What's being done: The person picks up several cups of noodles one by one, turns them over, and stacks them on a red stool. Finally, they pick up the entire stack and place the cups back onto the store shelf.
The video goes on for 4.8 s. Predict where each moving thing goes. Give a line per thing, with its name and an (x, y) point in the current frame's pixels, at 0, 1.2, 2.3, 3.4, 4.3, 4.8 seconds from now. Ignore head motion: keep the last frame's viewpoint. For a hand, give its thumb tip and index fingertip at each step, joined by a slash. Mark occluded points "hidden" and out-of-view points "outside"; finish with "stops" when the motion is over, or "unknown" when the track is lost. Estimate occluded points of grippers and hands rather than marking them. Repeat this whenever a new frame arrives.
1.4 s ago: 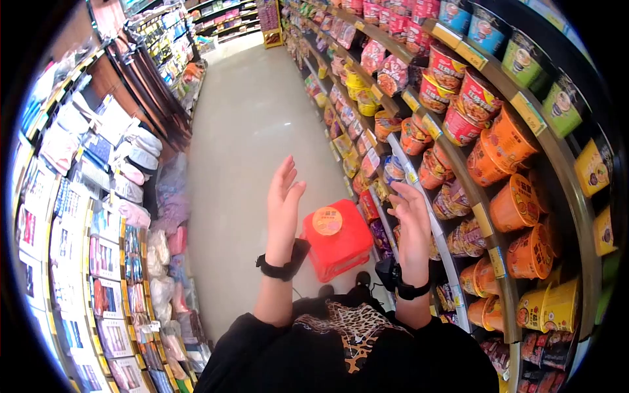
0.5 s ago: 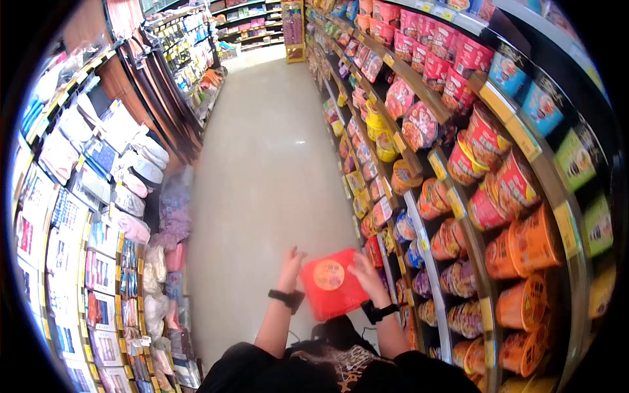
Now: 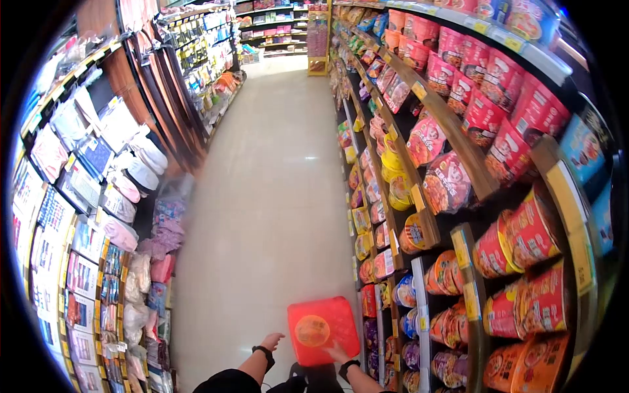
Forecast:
left hand: (285, 334)/(282, 336) (289, 328)/(295, 328) unknown
right hand: (320, 347)/(333, 339) (329, 335)/(327, 328) unknown

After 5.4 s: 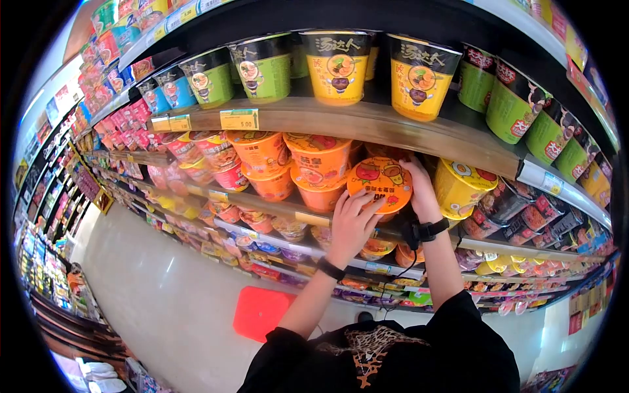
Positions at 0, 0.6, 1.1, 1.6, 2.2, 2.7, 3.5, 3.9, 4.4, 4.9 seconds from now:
orange noodle cup: (379, 187) (376, 196) (375, 213) (364, 213) (356, 215) (358, 215) (370, 199) (382, 190) stops
left hand: (378, 214)/(382, 199) (369, 240)/(364, 219) (391, 244)/(356, 199) (383, 250)/(342, 220) (376, 254)/(330, 220) (374, 252)/(335, 217) (386, 227)/(376, 173) (401, 217)/(392, 165) (390, 216)/(392, 165) (394, 211)/(393, 165)
right hand: (404, 160)/(401, 151) (400, 167)/(391, 166) (387, 214)/(385, 186) (397, 162)/(388, 164) (395, 157)/(390, 164) (402, 162)/(399, 172) (424, 150)/(417, 165) (424, 143)/(415, 149) (420, 142)/(412, 142) (418, 144)/(409, 151)

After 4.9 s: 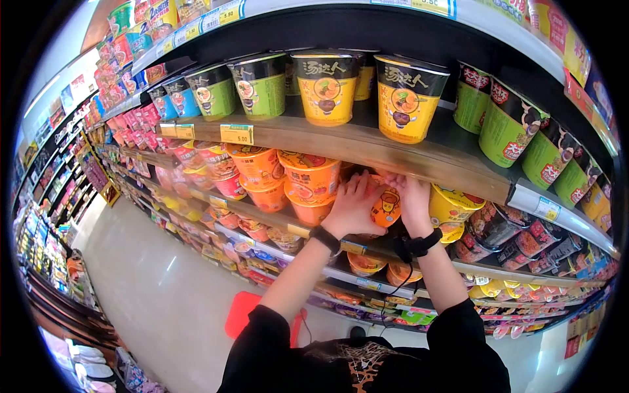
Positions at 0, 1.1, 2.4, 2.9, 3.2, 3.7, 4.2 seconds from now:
orange noodle cup: (378, 206) (371, 221) (356, 219) stops
orange noodle cup: (383, 176) (377, 189) (364, 188) stops
left hand: (380, 230)/(383, 185) (365, 226)/(355, 199) outside/(176, 388) (185, 392)/(176, 384) (175, 372)/(167, 364) (157, 293)/(151, 284) (165, 257)/(163, 248)
right hand: (407, 166)/(397, 172) (415, 182)/(413, 198) (278, 297)/(278, 306) (269, 290)/(269, 299) (245, 271)/(247, 280) (235, 217)/(236, 224) (227, 208)/(226, 214)

